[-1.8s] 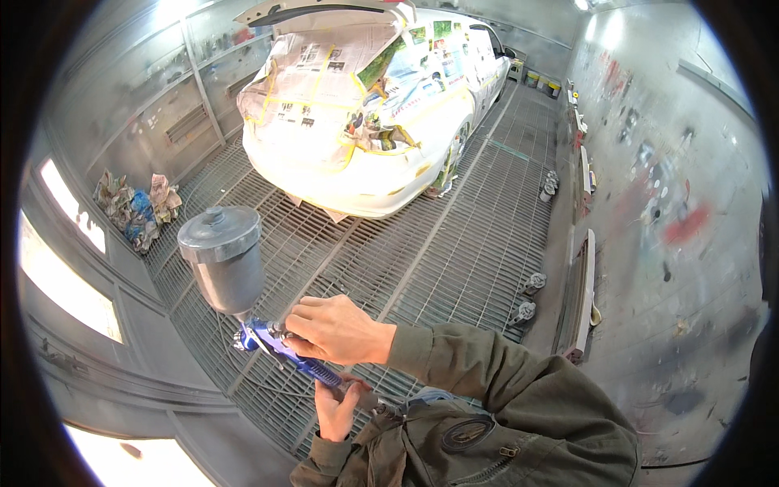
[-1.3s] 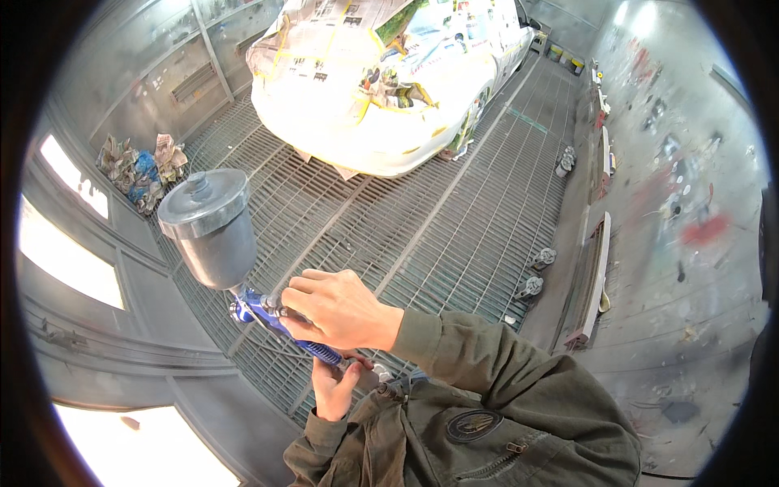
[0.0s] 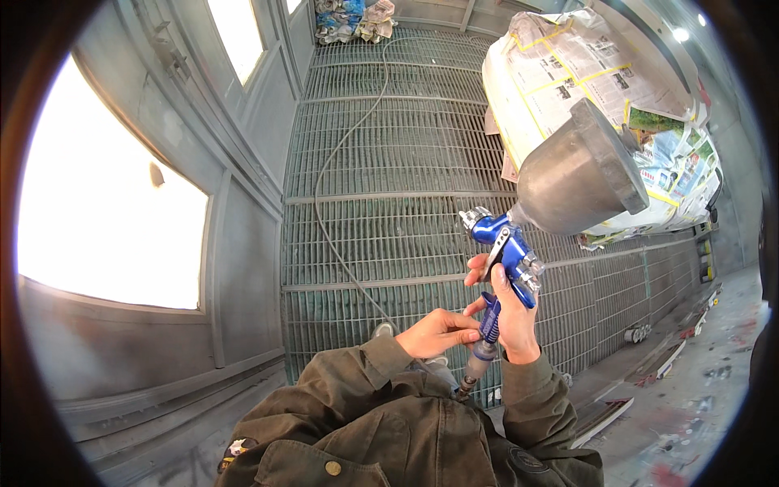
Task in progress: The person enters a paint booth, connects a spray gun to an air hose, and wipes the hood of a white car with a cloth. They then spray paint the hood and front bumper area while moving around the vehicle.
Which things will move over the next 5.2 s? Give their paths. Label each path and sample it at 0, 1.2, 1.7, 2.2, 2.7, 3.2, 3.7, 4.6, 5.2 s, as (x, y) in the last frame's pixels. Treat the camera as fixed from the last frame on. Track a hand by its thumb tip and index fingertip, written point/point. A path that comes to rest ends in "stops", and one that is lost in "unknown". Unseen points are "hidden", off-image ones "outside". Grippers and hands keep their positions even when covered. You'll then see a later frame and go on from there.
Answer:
blue spray gun with grey paint cup: (521, 214) (507, 225) (498, 222) (497, 217) (524, 190) (524, 205) (655, 340) (626, 383) (627, 379)
left hand: (476, 337)/(484, 335) (508, 285)/(489, 280) (486, 271)/(472, 273) (490, 262)/(478, 259) (364, 335)/(352, 343) (336, 397)/(333, 407) (400, 336)/(392, 347) (573, 318)/(565, 312) (604, 412)/(604, 412)
right hand: (495, 264)/(480, 258) (482, 274)/(490, 245) (469, 261)/(503, 235) (469, 253)/(500, 230) (502, 227)/(492, 219) (510, 242)/(495, 245) (627, 360)/(619, 333) (622, 379)/(627, 381) (625, 385)/(624, 389)

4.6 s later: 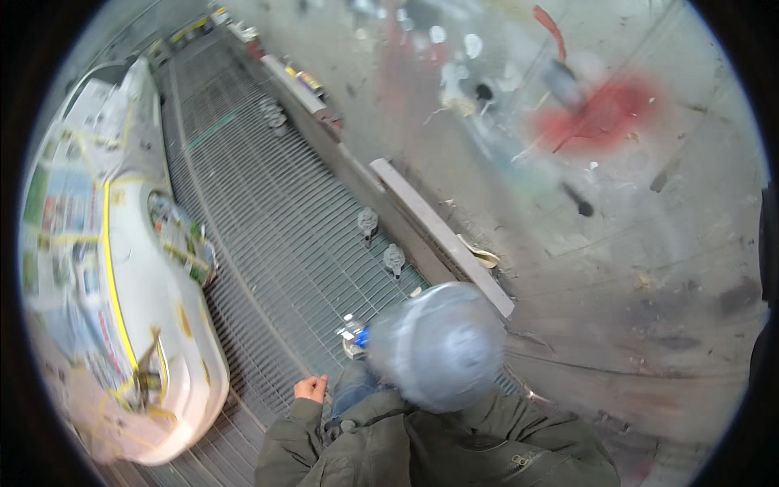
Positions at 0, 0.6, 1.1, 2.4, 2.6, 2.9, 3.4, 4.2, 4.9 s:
blue spray gun with grey paint cup: (396, 343) (389, 346) (484, 343) outside outside (307, 477) (249, 217) (180, 129) (135, 168)
beige wiping cloth: (480, 253) (480, 253) (480, 257) outside outside outside (328, 353) (190, 229) (151, 253)
left hand: (325, 378)/(323, 387) (424, 261)/(423, 253) (480, 256)/(478, 249) outside outside (375, 483)/(374, 474) (334, 365)/(348, 383) (193, 241)/(193, 238) (152, 254)/(152, 262)
right hand: (400, 375)/(390, 337) (402, 347)/(400, 313) (489, 334)/(494, 307) outside outside (347, 482)/(340, 481) (266, 254)/(257, 263) (183, 149)/(182, 155) (149, 168)/(153, 179)

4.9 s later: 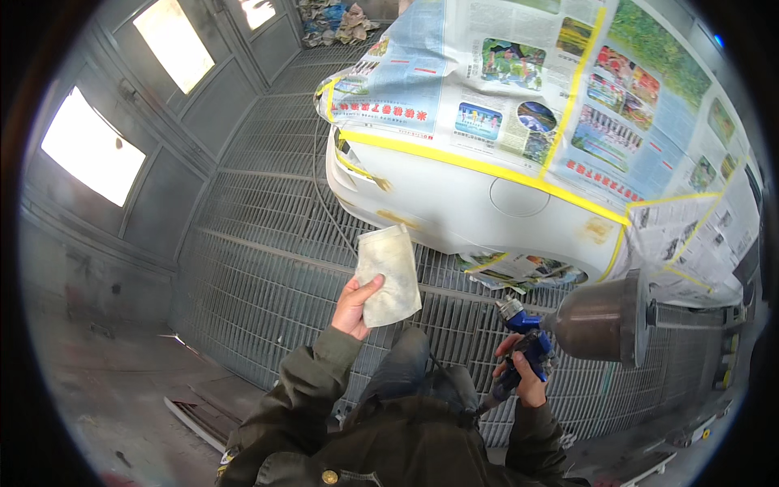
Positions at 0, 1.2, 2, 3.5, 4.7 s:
blue spray gun with grey paint cup: (555, 323) (529, 291) (529, 319) (527, 326) (512, 309)
beige wiping cloth: (388, 275) (362, 169) (520, 208) (545, 232) (459, 216)
left hand: (380, 276)/(386, 264) (383, 153)/(358, 148) (529, 230)/(544, 211) (541, 249)/(562, 246) (477, 223)/(472, 205)
right hand: (517, 353)/(509, 341) (508, 310)/(503, 310) (510, 331)/(507, 323) (513, 338)/(510, 331) (490, 324)/(487, 321)

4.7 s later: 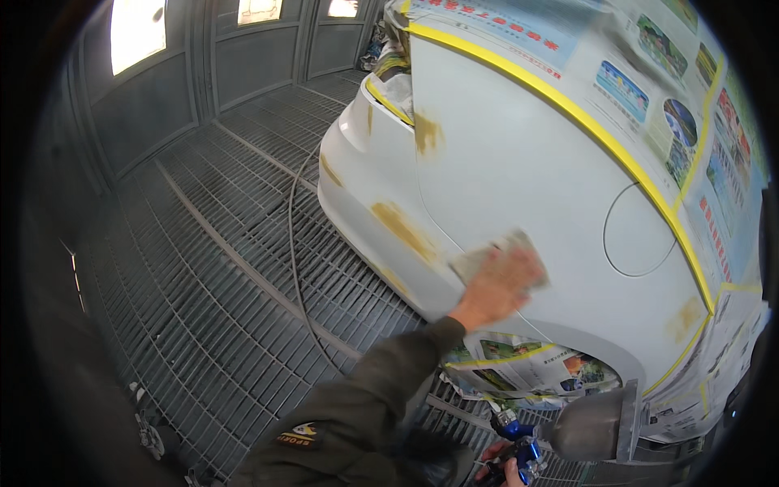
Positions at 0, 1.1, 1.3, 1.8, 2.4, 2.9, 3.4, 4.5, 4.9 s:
blue spray gun with grey paint cup: (555, 433) (542, 479) outside outside outside outside (598, 468) (535, 451) (513, 422)
beige wiping cloth: (502, 265) (601, 329) (621, 361) (589, 386) (564, 395) (620, 369) (482, 281) (476, 297) (424, 173)
left hand: (523, 286)/(532, 251) (589, 363)/(619, 354) (604, 388)/(630, 381) (574, 398)/(583, 402) (553, 403)/(559, 403) (605, 385)/(617, 387) (515, 287)/(492, 258) (507, 311)/(498, 279) (467, 196)/(449, 154)
right hand: (509, 454)/(499, 449) outside/(524, 475) outside outside outside outside outside/(533, 486) (482, 474)/(473, 468) (488, 461)/(478, 456)

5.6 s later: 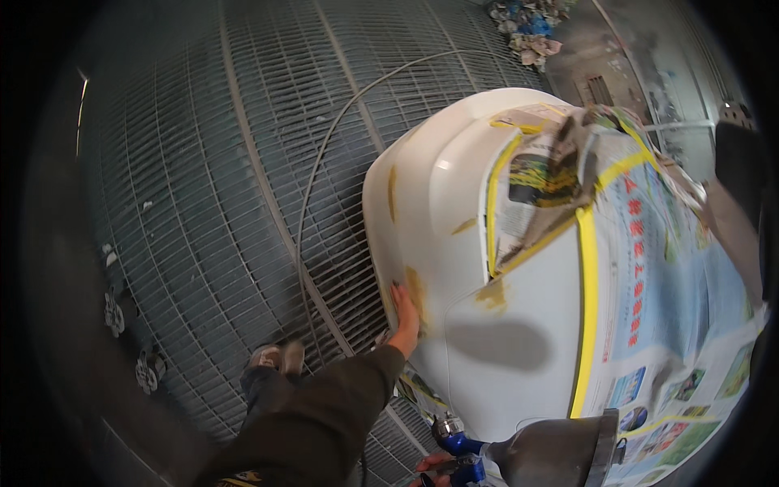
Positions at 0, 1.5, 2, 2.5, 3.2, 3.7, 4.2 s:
blue spray gun with grey paint cup: (502, 453) (517, 360) (515, 278) (556, 152) (521, 121) (526, 113) (524, 109)
beige wiping cloth: (397, 296) (458, 143) (494, 145) (434, 147) (375, 186) (469, 124) (489, 118)
left hand: (401, 281)/(396, 277) (487, 156)/(483, 140) (517, 153)/(515, 156) (448, 153)/(438, 144) (387, 182)/(376, 189) (479, 137)/(481, 126) (483, 124)/(496, 122)
right hand: (430, 472)/(428, 461) (456, 354)/(445, 339) (432, 231)/(435, 238) (458, 101)/(428, 148) (435, 84)/(412, 121) (458, 64)/(432, 84) (488, 73)/(479, 92)

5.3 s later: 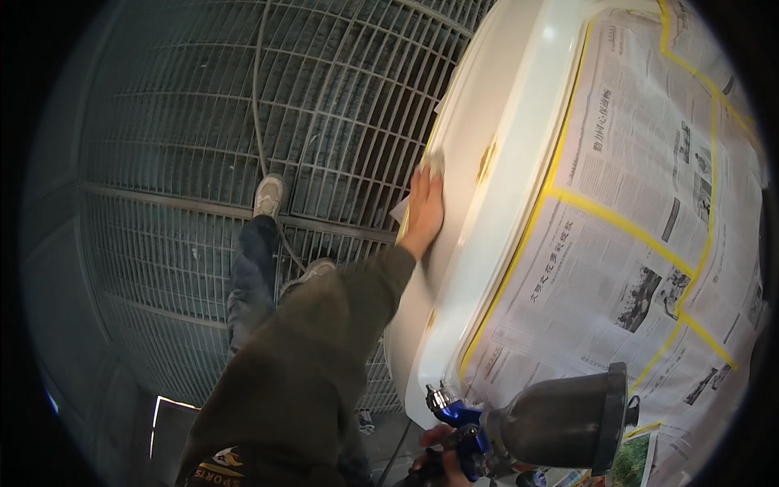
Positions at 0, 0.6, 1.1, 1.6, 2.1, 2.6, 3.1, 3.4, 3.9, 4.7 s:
blue spray gun with grey paint cup: (502, 424) (549, 426) (605, 402) (625, 240) (651, 238) (673, 185) (678, 163) (681, 180) (692, 179) hidden
beige wiping cloth: (432, 170) (471, 206) (456, 252) (557, 15) outside (528, 30) (494, 15) (438, 119) outside outside
left hand: (433, 176)/(423, 166) (484, 227)/(468, 188) (460, 268)/(497, 246) (564, 38)/(577, 23) (616, 5)/(644, 10) (537, 49)/(539, 29) (495, 13)/(489, 17) (445, 113)/(439, 119) (616, 12)/(632, 14) outside
right hand: (442, 450)/(432, 436) (478, 458)/(454, 441) (526, 445)/(495, 421) (583, 237)/(552, 224) (609, 217)/(580, 211) (653, 160)/(614, 160) (652, 139)/(614, 142) (660, 150)/(623, 156) (668, 142)/(643, 142) unknown

